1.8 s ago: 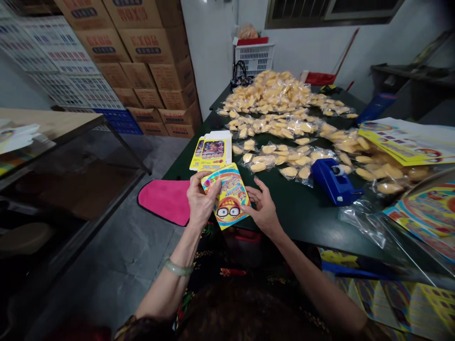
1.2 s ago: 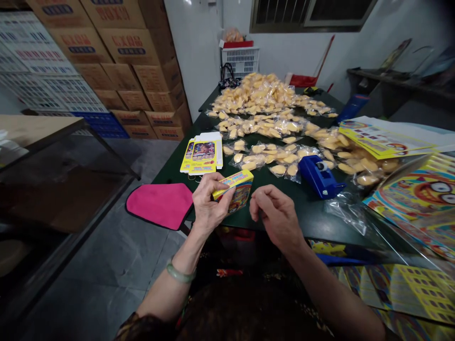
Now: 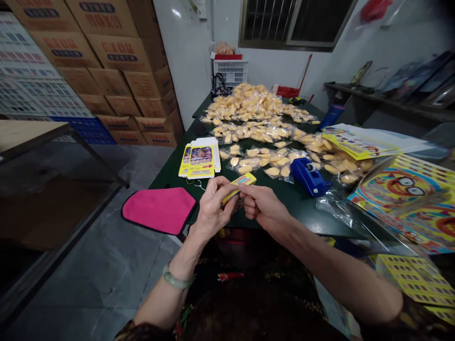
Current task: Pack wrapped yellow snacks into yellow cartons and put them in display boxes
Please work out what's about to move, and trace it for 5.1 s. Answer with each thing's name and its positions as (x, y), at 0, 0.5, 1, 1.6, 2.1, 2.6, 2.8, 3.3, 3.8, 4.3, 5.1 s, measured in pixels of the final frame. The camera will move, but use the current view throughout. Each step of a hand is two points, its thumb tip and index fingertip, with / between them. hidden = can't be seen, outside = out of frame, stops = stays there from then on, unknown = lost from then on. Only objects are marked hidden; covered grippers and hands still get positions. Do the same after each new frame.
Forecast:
yellow cartoon snack carton: (239, 187) (237, 186) (235, 185) (244, 195) (427, 165) (426, 165) (409, 167) (407, 165) hidden hidden hidden
empty tape core ring: (311, 168) (311, 168) (311, 168) (311, 168) (311, 168) (311, 168) (311, 168) (311, 168) (313, 160) (314, 152) (301, 199)
left hand: (234, 195)/(240, 188) (232, 192)/(242, 177) (229, 193)/(243, 178) (229, 176)/(224, 169) (302, 190)/(307, 178) (279, 198)/(284, 198) (268, 197)/(271, 197) (271, 196)/(275, 192) (301, 186)/(295, 162) (309, 185)/(298, 167) (295, 176)/(292, 176)
right hand: (235, 183)/(244, 196) (235, 187)/(245, 199) (235, 188)/(243, 201) (268, 203)/(264, 209) outside (419, 165)/(422, 158) (408, 171)/(407, 164) (386, 170)/(403, 149) (309, 165)/(301, 161) (313, 157)/(310, 156) (293, 200)/(298, 193)

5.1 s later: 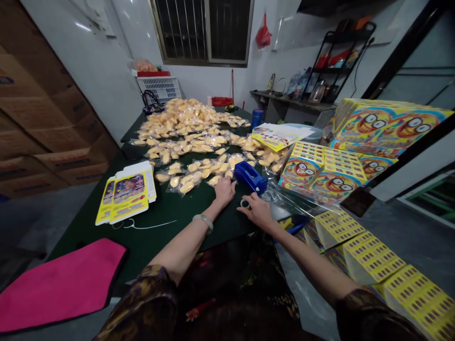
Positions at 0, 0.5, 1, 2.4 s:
left hand: (235, 183)/(234, 183) (225, 200)/(225, 196) (228, 196)/(223, 187) (232, 195)/(226, 187)

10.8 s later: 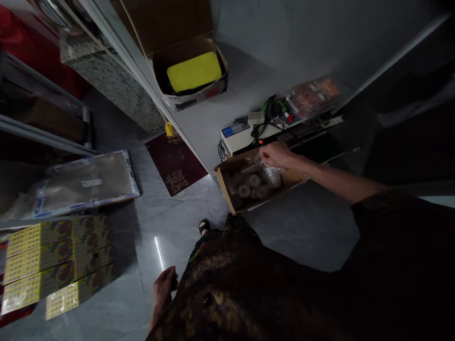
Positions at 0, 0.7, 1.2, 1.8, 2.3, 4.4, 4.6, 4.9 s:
clear tape rolls: (273, 177) (273, 177) (272, 177) (289, 181) (298, 186) hidden (335, 168) (272, 201)
clear plastic tape wrapper: hidden (254, 191) (255, 174) (264, 168) (273, 174) (270, 164) (270, 171) hidden
left hand: (177, 265)/(176, 269) (181, 260)/(179, 266) (169, 247)/(168, 253) (274, 181)/(268, 167) (276, 184)/(271, 173) (265, 185)/(261, 171) (266, 186)/(259, 159) (242, 191)/(240, 183)

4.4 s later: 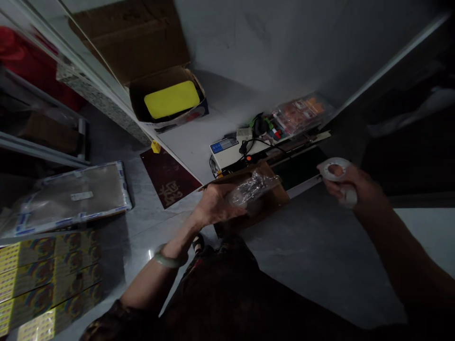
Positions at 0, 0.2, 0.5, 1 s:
clear tape rolls: hidden (319, 189) (244, 231) outside
left hand: (247, 211)/(244, 195) (250, 210)/(245, 180) (219, 223)/(221, 210) outside

